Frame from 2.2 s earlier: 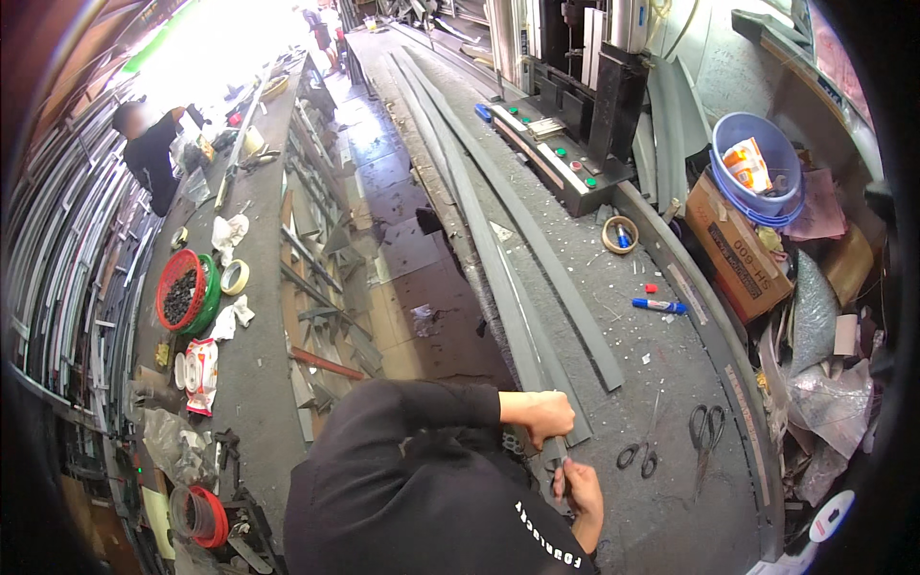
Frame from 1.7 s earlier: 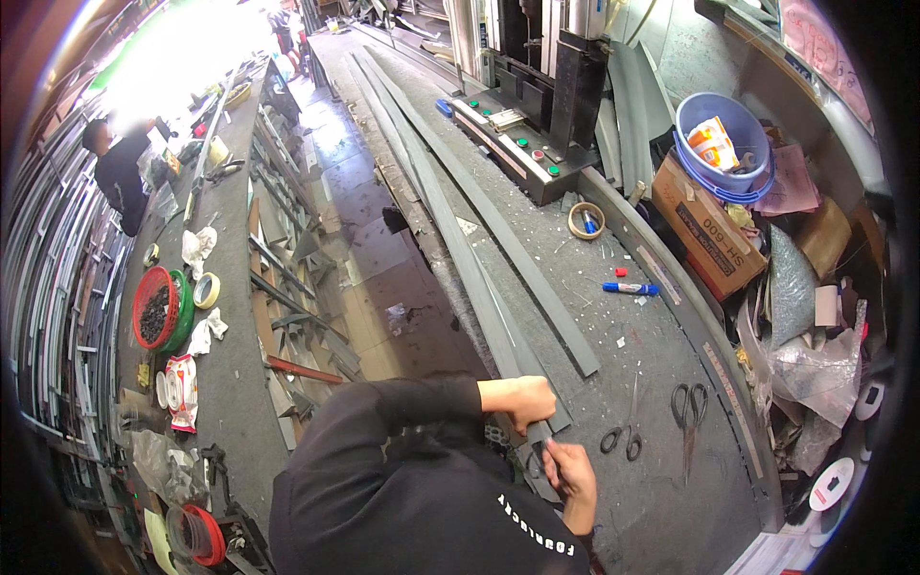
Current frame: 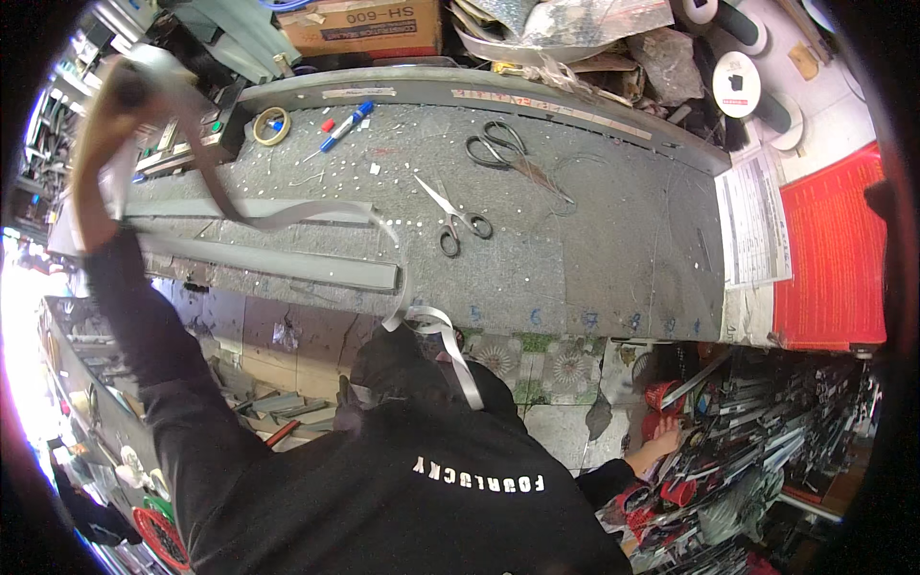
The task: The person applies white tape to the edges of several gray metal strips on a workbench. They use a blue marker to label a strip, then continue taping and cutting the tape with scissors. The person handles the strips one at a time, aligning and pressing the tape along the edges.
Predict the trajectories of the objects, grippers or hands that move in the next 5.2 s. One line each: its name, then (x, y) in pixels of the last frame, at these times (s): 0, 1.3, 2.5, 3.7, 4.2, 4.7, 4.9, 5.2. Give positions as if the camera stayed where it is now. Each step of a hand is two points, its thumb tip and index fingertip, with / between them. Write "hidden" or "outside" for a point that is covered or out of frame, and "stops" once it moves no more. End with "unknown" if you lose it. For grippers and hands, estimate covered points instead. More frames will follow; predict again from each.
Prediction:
long gray metal strip: (121, 170) (215, 218) (216, 232) (208, 242) (190, 237) stops
long white tape: (367, 216) (498, 325) (425, 264) (391, 278) (404, 268) (410, 273) (397, 279) (399, 275)
left hand: (161, 113)/(157, 85) (395, 256)/(392, 240) (400, 281)/(405, 262) (379, 289)/(380, 267) (398, 305)/(385, 272) stops
right hand: (669, 421)/(668, 417) (556, 416)/(570, 392) (420, 261)/(437, 280) (398, 273)/(412, 292) (397, 262)/(414, 282) (404, 269)/(424, 286) (394, 268)/(412, 284) (399, 269)/(413, 286)

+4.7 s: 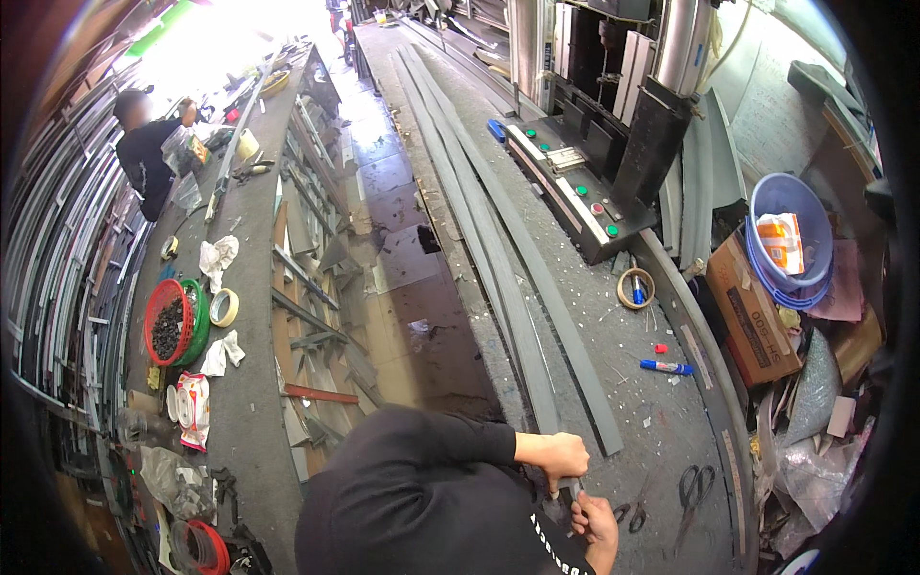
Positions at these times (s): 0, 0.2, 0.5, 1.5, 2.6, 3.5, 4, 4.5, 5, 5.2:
long gray metal strip: (492, 256) (494, 261) (495, 260) (495, 266) (494, 259) (495, 260) (497, 261) (515, 286) (534, 313) (553, 310)
long white tape: (576, 492) (568, 487) (573, 488) (568, 487) (572, 491) (569, 491) (574, 496) (537, 559) (539, 547) (553, 537)
small black-handled scissors: (637, 503) (637, 503) (637, 503) (637, 503) (637, 503) (637, 503) (637, 503) (638, 502) (624, 509) (628, 531)
left hand: (545, 493)/(562, 467) (545, 492)/(559, 467) (545, 492)/(560, 467) (545, 490)/(558, 467) (545, 490)/(561, 467) (546, 488)/(560, 466) (545, 488)/(559, 469) (550, 489)/(557, 462) (556, 484)/(559, 462) (565, 482)/(556, 465)
right hand: (578, 485)/(572, 507) (577, 481)/(570, 500) (577, 485)/(570, 502) (576, 480)/(568, 497) (575, 487)/(566, 504) (578, 475)/(565, 493) (580, 496)/(575, 518) (628, 523)/(629, 527) (598, 526)/(614, 526) (582, 546)/(595, 546)

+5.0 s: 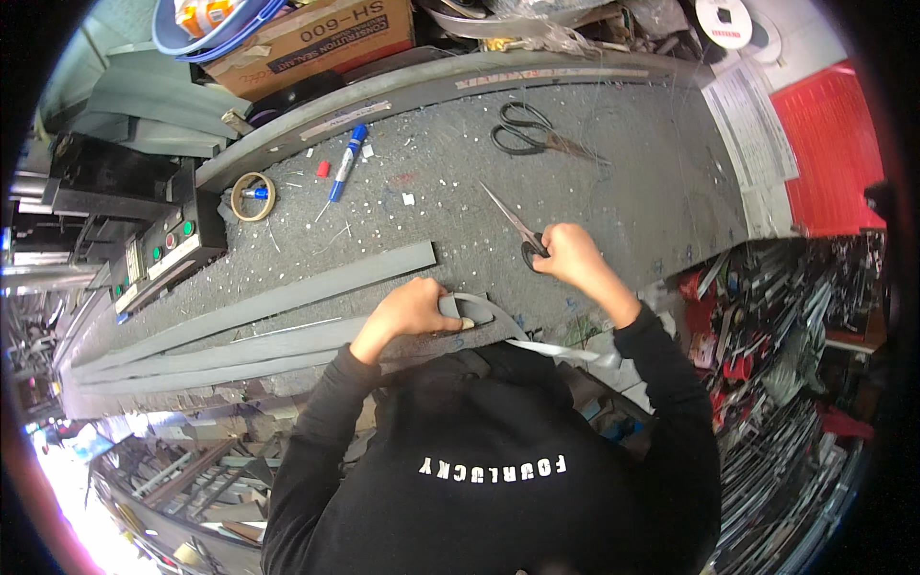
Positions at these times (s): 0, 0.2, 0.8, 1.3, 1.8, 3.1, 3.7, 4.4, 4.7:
long gray metal strip: (259, 349) (249, 337) (309, 330) (293, 337) (289, 351) (281, 341) stops
long white tape: (546, 348) (534, 339) (531, 345) (532, 346) (538, 344) (552, 345) (553, 383) (597, 363) (595, 370)
small black-handled scissors: (525, 233) (543, 272) (456, 327) (445, 327) (444, 326) (461, 360) (540, 201) stops
left hand: (465, 326)/(442, 313) (461, 323)/(440, 326) (424, 301)/(413, 319) (418, 303)/(406, 323) (420, 327)/(405, 328) (500, 295)/(493, 283) (510, 383)/(511, 373) (586, 335)/(576, 343) (578, 343)/(574, 334)
right hand: (540, 262)/(547, 240) (549, 323)/(555, 306) (438, 356)/(459, 368) (429, 348)/(440, 357) (424, 355)/(444, 365) (451, 379)/(470, 377) (547, 281)/(545, 261) (593, 326)/(581, 338) (577, 347)/(568, 344)

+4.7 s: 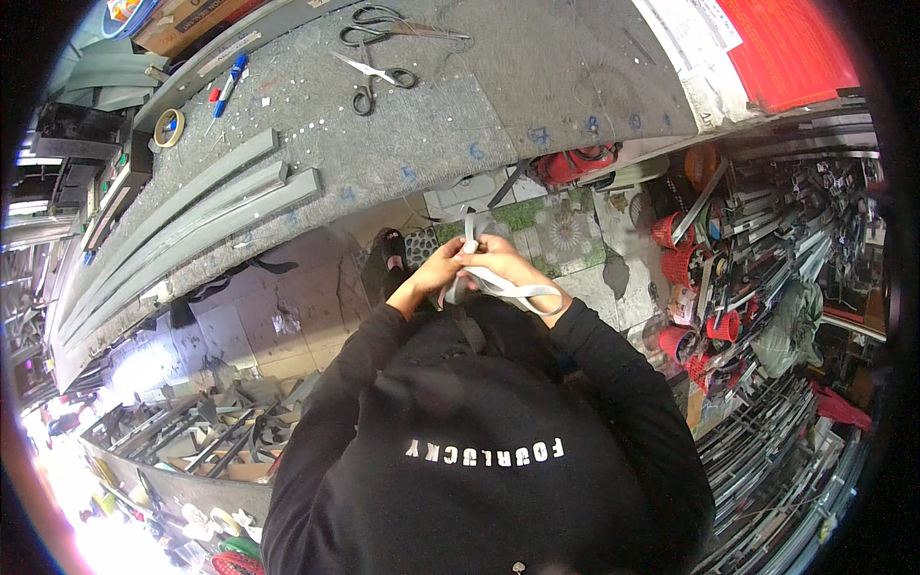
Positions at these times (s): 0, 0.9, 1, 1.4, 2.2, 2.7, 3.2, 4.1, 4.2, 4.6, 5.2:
long white tape: (496, 283) (414, 251) (439, 246) (446, 216) (437, 292) (380, 278) (378, 274) (359, 267) (339, 282) (340, 280) (354, 322)
left hand: (470, 248)/(475, 243) (270, 286)/(277, 276) (241, 299)/(251, 269) (393, 241)/(387, 215) (286, 331)/(284, 313) (258, 380)/(260, 367) (338, 349)/(335, 281) (226, 320)/(217, 310) (186, 361)/(175, 355) (156, 385)/(145, 384) (135, 382)/(126, 380)
right hand: (461, 248)/(457, 248) (591, 208)/(575, 202) (584, 203)/(567, 200) (526, 185)/(498, 189) (547, 194)/(545, 191) (524, 192)/(523, 192) (456, 196)/(450, 218) (534, 202)/(521, 206) (522, 198)/(502, 202) (478, 205)/(476, 226) (602, 179)/(588, 176)

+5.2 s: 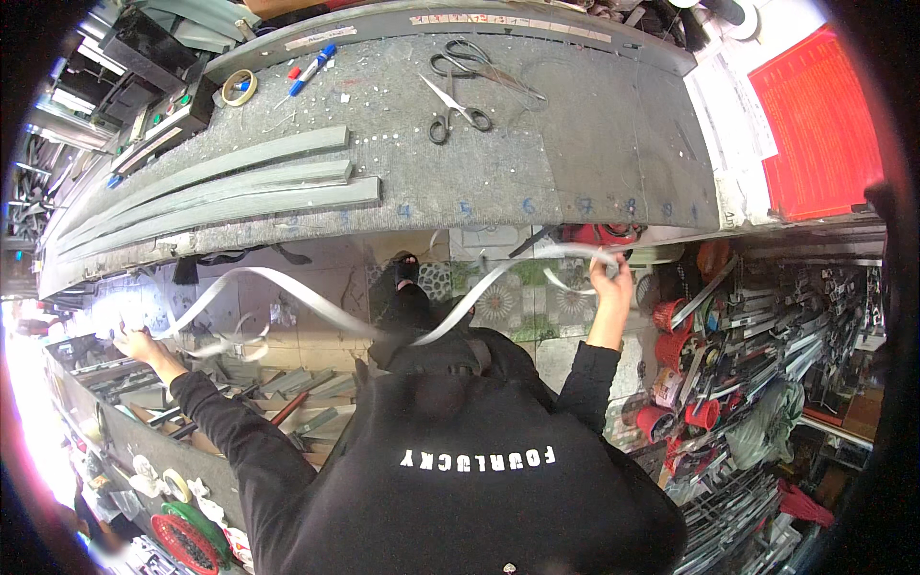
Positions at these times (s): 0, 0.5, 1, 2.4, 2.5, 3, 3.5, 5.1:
long white tape: (374, 331) (402, 256) (347, 323) (415, 322) (433, 277) (395, 328) (344, 254) (478, 207)
left hand: (127, 319)/(118, 315) (422, 257)/(434, 250) (129, 373)/(130, 361) (323, 249)/(387, 207) (303, 255)/(300, 227) (135, 326)/(134, 327) (208, 224)/(218, 201) (344, 154)/(328, 185)
right hand: (624, 255)/(612, 250) (448, 253)/(443, 274) (567, 251)/(556, 252) (515, 330)/(519, 344) (569, 304)/(572, 320) (640, 321)/(642, 327) (573, 228)/(573, 224) unknown

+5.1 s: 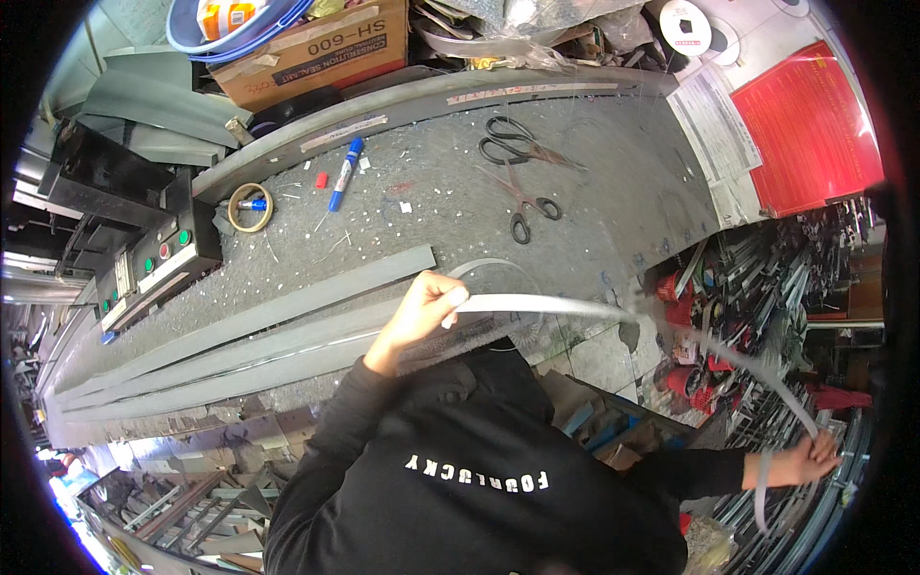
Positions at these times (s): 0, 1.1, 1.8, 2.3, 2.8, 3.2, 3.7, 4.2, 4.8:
long gray metal strip: (237, 325) (237, 325) (233, 329) (238, 348) (243, 343) (242, 340) (239, 342) (242, 343) (233, 351)
long white tape: (604, 310) (505, 279) (499, 253) (482, 266) (484, 280) (476, 278) (465, 281) (462, 298) (471, 303)
left hand: (468, 290)/(450, 320) (419, 306)/(413, 335) (412, 283)/(399, 249) (419, 316)/(407, 283) (430, 293)/(409, 290) (426, 275)/(407, 287) (409, 264)/(395, 293) (409, 265)/(406, 290) (396, 274)/(405, 303)
right hand: (838, 460)/(824, 462) (597, 271)/(588, 261) (522, 260)/(512, 270) (507, 270)/(499, 286) (506, 286)/(503, 302) (502, 285)/(498, 302) (492, 288)/(489, 308) (489, 307)/(487, 319) (508, 311)/(506, 323)

